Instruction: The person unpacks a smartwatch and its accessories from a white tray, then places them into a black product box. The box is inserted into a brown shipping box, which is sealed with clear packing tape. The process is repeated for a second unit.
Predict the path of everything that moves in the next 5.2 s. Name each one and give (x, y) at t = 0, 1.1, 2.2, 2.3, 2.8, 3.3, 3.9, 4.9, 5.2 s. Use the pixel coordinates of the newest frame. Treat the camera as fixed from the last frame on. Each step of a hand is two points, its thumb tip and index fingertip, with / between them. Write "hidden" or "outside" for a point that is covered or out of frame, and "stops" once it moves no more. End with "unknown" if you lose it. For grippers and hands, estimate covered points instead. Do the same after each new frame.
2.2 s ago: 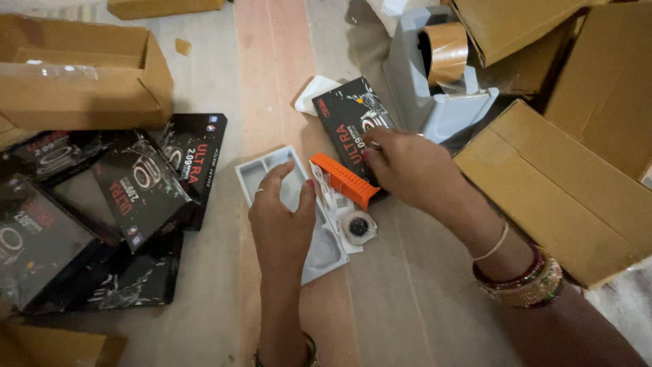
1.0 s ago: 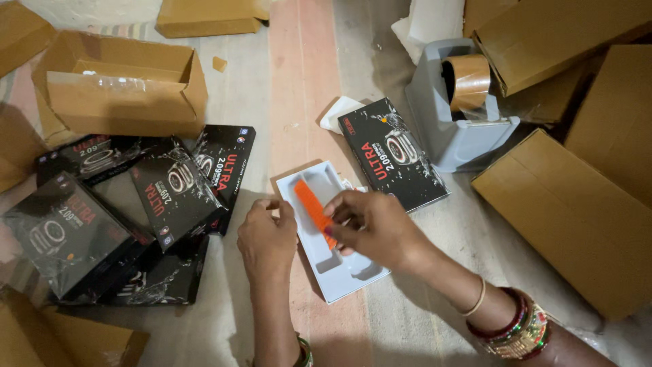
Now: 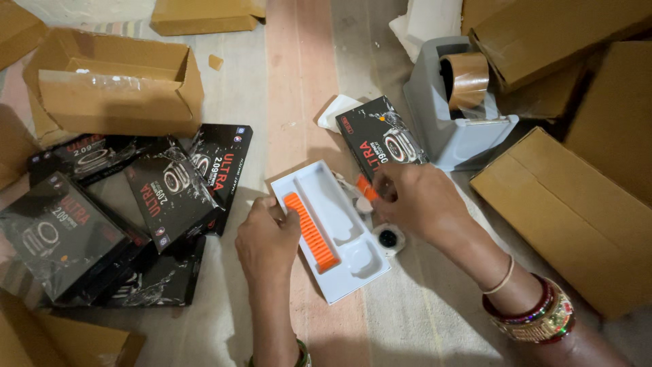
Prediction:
white plastic tray: (331, 231) (338, 231) (321, 234) (323, 234) (319, 237) (330, 235) (341, 227) stops
second orange watch strap: (368, 189) (321, 228) stops
smartwatch body: (388, 239) (388, 239) (388, 239) (388, 239) (388, 239) (385, 243) (398, 255) (451, 186) (472, 191)
white paper leaflet: (359, 211) (359, 211) (359, 211) (359, 211) (362, 202) (369, 180) stops
left hand: (294, 209)/(278, 202) (310, 215)/(275, 198) (299, 230)/(272, 201) (302, 229)/(276, 201) (299, 233)/(275, 206) (307, 230)/(292, 208) (314, 219)/(300, 200) (322, 213)/(295, 197) (324, 212)/(294, 198)
right hand: (373, 208)/(381, 187) (368, 206)/(372, 188) (395, 225)/(402, 211) (377, 227)/(373, 196) (363, 182)/(358, 155) (387, 259)/(388, 233) (391, 174)/(366, 193) (456, 159)/(362, 162) (442, 162)/(364, 190)

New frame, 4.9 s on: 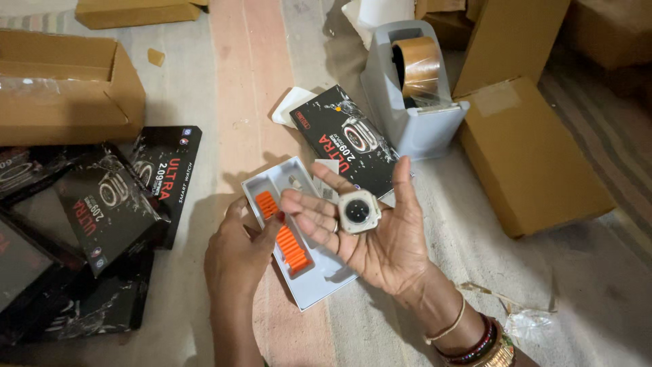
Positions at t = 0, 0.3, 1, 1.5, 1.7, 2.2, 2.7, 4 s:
second orange watch strap: (283, 233) (283, 233) (283, 233) (283, 233) (283, 233) (283, 233) (283, 233) (267, 256)
white charging cable: (296, 185) (296, 185) (296, 185) (296, 185) (296, 185) (296, 185) (296, 185) (295, 224)
smartwatch body: (358, 212) (358, 215) (331, 217) (332, 222) (333, 219) (333, 251) (331, 270) (341, 269)
left hand: (281, 220)/(252, 205) (282, 219)/(252, 205) (282, 219)/(253, 200) (281, 221)/(252, 202) (279, 219)/(249, 200) (276, 220)/(248, 202) (276, 221)/(249, 202) (270, 232)/(251, 214)
right hand: (410, 156)/(313, 165) (395, 161)/(313, 197) (326, 233)/(317, 195) (346, 217)/(348, 202) (352, 209)/(348, 201) (346, 240)/(355, 237) (345, 270)/(345, 256) (345, 196)/(339, 188)

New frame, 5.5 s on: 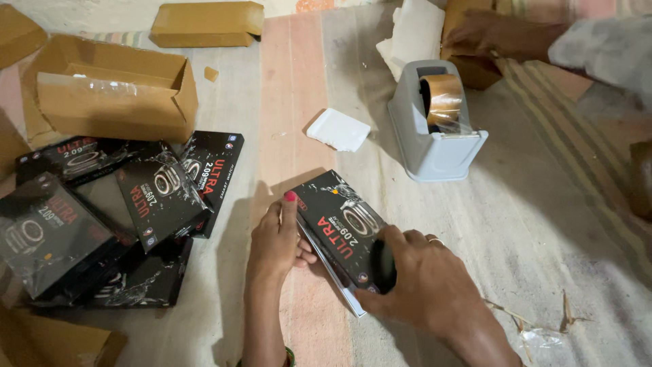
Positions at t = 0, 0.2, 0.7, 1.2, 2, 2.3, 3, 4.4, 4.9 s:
black ULTRA box lid: (344, 231) (347, 244) (337, 217) (342, 218) (366, 196) (363, 192) (346, 203) (555, 84) (470, 106)
brown cardboard shipping box: (112, 90) (112, 90) (112, 90) (112, 90) (112, 90) (112, 90) (112, 90) (366, 195) (363, 245)
left hand: (291, 198)/(299, 208) (304, 209)/(287, 199) (304, 214)/(273, 200) (306, 206)/(286, 196) (359, 214)/(342, 193) (345, 204)/(329, 189) (306, 195)/(281, 188) (386, 261)/(377, 254) (352, 194)/(339, 186)
right hand: (359, 294)/(383, 240) (360, 317)/(389, 262) (342, 278)/(367, 215) (353, 221)/(354, 222) (379, 198)/(386, 174) (379, 198)/(384, 170) (369, 208)/(368, 177) (523, 137)/(555, 90) (413, 181)/(460, 156)

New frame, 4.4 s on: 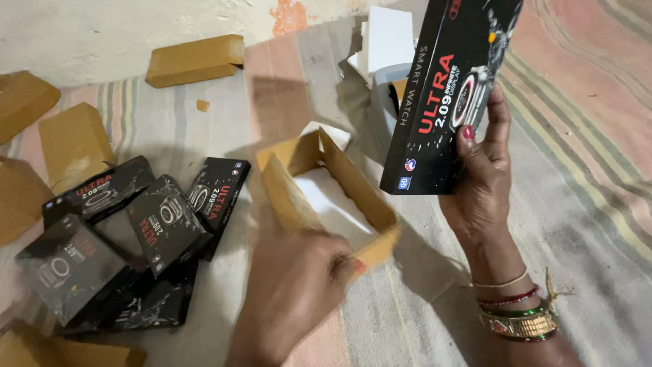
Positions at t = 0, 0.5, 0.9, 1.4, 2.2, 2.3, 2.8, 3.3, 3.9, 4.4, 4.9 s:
black ULTRA box lid: (451, 92) (348, 129) (322, 176) (323, 229) (322, 230) (322, 230) (322, 230) hidden hidden hidden hidden
brown cardboard shipping box: (328, 202) (329, 249) (330, 243) (328, 225) (326, 227) (328, 229) (328, 232) (324, 231) (318, 228) (319, 201) (324, 198)
left hand: (355, 260)/(347, 254) (320, 202)/(310, 195) (285, 232)/(276, 197) (285, 223)/(280, 179) (300, 206)/(289, 164) (318, 214)/(300, 182) (333, 261)/(315, 198) (329, 236)/(291, 161) (323, 235)/(295, 177) (361, 237)/(312, 170) (350, 237)/(318, 174)
right hand: (459, 134)/(487, 87) (363, 185)/(400, 158) (359, 196)/(370, 154) (357, 228)/(358, 206) (360, 207)/(362, 194) (361, 202)/(368, 188) (352, 207)/(355, 181) (351, 228)/(340, 209) (340, 318)/(348, 216) (360, 234)/(344, 179) (423, 131)/(442, 123)

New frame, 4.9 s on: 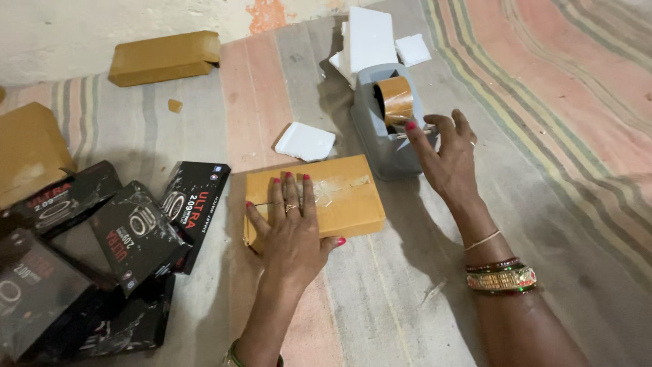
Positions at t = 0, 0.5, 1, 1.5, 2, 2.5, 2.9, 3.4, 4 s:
brown cardboard shipping box: (314, 202) (314, 201) (314, 198) (316, 201) (309, 201) (314, 199) (312, 200) (304, 202) (303, 188)
strip of clear tape: hidden (413, 129) (405, 152) (362, 178) (312, 193) (300, 193) (304, 195) (304, 195) (311, 186)
left hand: (340, 241)/(304, 177) (341, 239)/(305, 177) (341, 235)/(302, 174) (304, 216)/(261, 159) (292, 227)/(272, 170) (285, 228)/(268, 167) (295, 222)/(282, 174) (285, 190)/(238, 176) (255, 194)/(244, 182)
right hand: (409, 131)/(427, 122) (440, 122)/(440, 114) (416, 149)/(415, 156) (377, 169)/(374, 169) (330, 196)/(338, 167) (288, 240)/(308, 192) (309, 206)/(312, 167) (326, 197)/(324, 160) (354, 156)/(365, 125)

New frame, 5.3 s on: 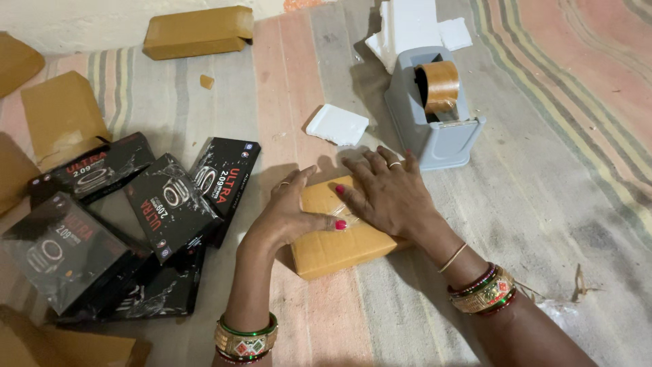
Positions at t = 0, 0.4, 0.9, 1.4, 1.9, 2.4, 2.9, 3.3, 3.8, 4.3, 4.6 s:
brown cardboard shipping box: (348, 224) (349, 223) (356, 219) (353, 207) (520, 55) (582, 98) (593, 102) stops
second black ULTRA box lid: (170, 208) (170, 208) (170, 208) (170, 208) (170, 208) (165, 195) (291, 192) (371, 221) (352, 181) (374, 152) (372, 168)
white tray with watch and accessories: hidden hidden hidden hidden hidden hidden hidden hidden (340, 204) (345, 198) (297, 187)
left hand: (339, 229)/(310, 169) (340, 229)/(305, 168) (341, 232)/(278, 180) (329, 226)/(291, 182) (304, 168)/(253, 141) (216, 203)/(124, 184) (289, 245)/(274, 143) (336, 264)/(345, 188) (331, 195)/(311, 171) (317, 182)/(307, 175) (281, 171)/(272, 158)
right hand: (340, 190)/(348, 156) (352, 180)/(370, 155) (373, 179)/(405, 160) (382, 172)/(389, 145) (584, 76)/(614, 50) (588, 102)/(649, 72) (405, 187)/(399, 130) (388, 266)/(350, 173) (358, 213)/(365, 164) (369, 184)/(397, 144) (378, 176)/(399, 153)

